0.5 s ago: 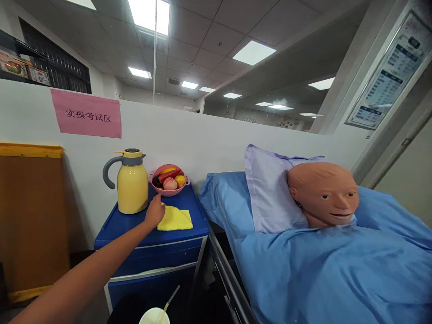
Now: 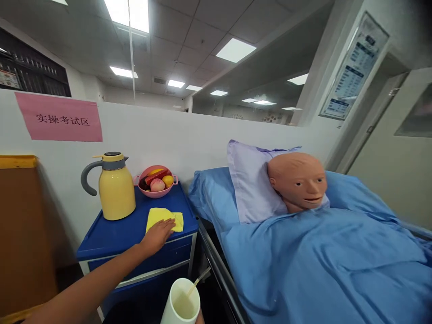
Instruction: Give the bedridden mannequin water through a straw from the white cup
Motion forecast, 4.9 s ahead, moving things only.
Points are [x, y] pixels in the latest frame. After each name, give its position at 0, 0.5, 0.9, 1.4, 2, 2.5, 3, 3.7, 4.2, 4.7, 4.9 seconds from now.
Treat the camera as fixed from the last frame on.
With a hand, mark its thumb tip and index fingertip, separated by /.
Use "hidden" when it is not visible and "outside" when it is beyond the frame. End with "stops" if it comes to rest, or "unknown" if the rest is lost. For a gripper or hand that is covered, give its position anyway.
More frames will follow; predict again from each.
yellow cloth: [165, 220] [206, 219] [244, 214] [279, 205] [278, 208] [285, 219] [283, 226] [287, 226] stops
white cup with straw: hidden [248, 300] [329, 270] [341, 238] [323, 227] [344, 237] [346, 238] [340, 238] stops
left hand: [175, 235]/[177, 226] [194, 204]/[197, 202] [240, 198]/[240, 200] [273, 194]/[269, 192] [280, 202]/[267, 197] [286, 212]/[280, 210] [283, 220]/[278, 217] [288, 222]/[278, 214] [290, 221]/[281, 213] stops

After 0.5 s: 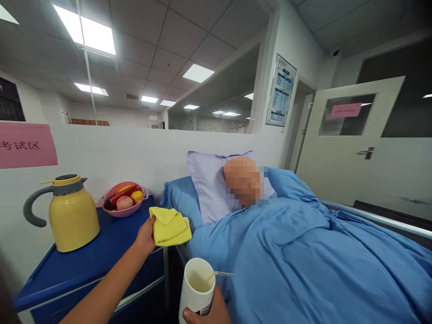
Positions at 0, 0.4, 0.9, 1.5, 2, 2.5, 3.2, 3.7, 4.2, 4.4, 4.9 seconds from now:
yellow cloth: [171, 228] [202, 216] [230, 203] [231, 205] [236, 214] [237, 221] stops
white cup with straw: [197, 293] [254, 248] [268, 221] [260, 215] [270, 220] stops
left hand: [158, 216]/[161, 213] [197, 203]/[200, 204] [224, 195]/[223, 193] [230, 200]/[223, 198] [235, 208]/[234, 207] [236, 215]/[235, 214] [238, 216]/[233, 211] [239, 215]/[234, 210] [239, 215]/[234, 210] [239, 214]/[236, 210] [240, 214]/[238, 210]
right hand: [182, 309]/[193, 271] [246, 254]/[242, 243] [270, 222]/[255, 217] [264, 214]/[249, 212] [271, 213]/[258, 211] [273, 212]/[262, 212] [269, 215]/[258, 214] [266, 217]/[257, 215] [267, 214]/[258, 214] stops

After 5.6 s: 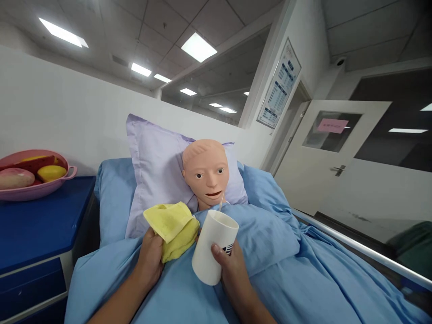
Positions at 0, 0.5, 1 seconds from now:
yellow cloth: [173, 229] [235, 199] [212, 206]
white cup with straw: [215, 248] [229, 247] [230, 243]
left hand: [174, 224]/[171, 213] [225, 204]/[241, 194] [214, 219]/[223, 213]
right hand: [211, 242]/[210, 229] [225, 238]/[231, 226] [229, 233]/[232, 222]

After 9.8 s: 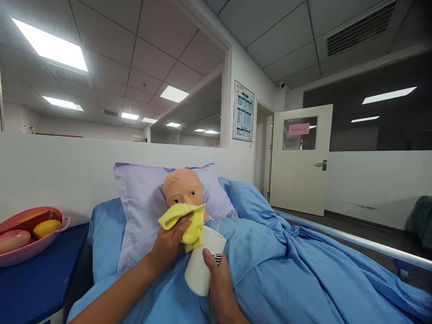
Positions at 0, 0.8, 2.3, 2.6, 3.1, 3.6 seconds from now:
yellow cloth: [187, 222] [197, 222] [199, 214] [190, 224] [118, 236] outside
white cup with straw: [205, 260] [205, 262] [205, 258] [204, 259] [192, 264] [31, 298]
left hand: [187, 231]/[194, 220] [196, 229]/[204, 218] [199, 224]/[205, 214] [189, 236]/[196, 227] [111, 227]/[122, 216] outside
right hand: [205, 245]/[207, 238] [207, 245]/[207, 238] [208, 245]/[207, 237] [206, 245]/[206, 238] [187, 256]/[195, 248] [16, 294]/[56, 266]

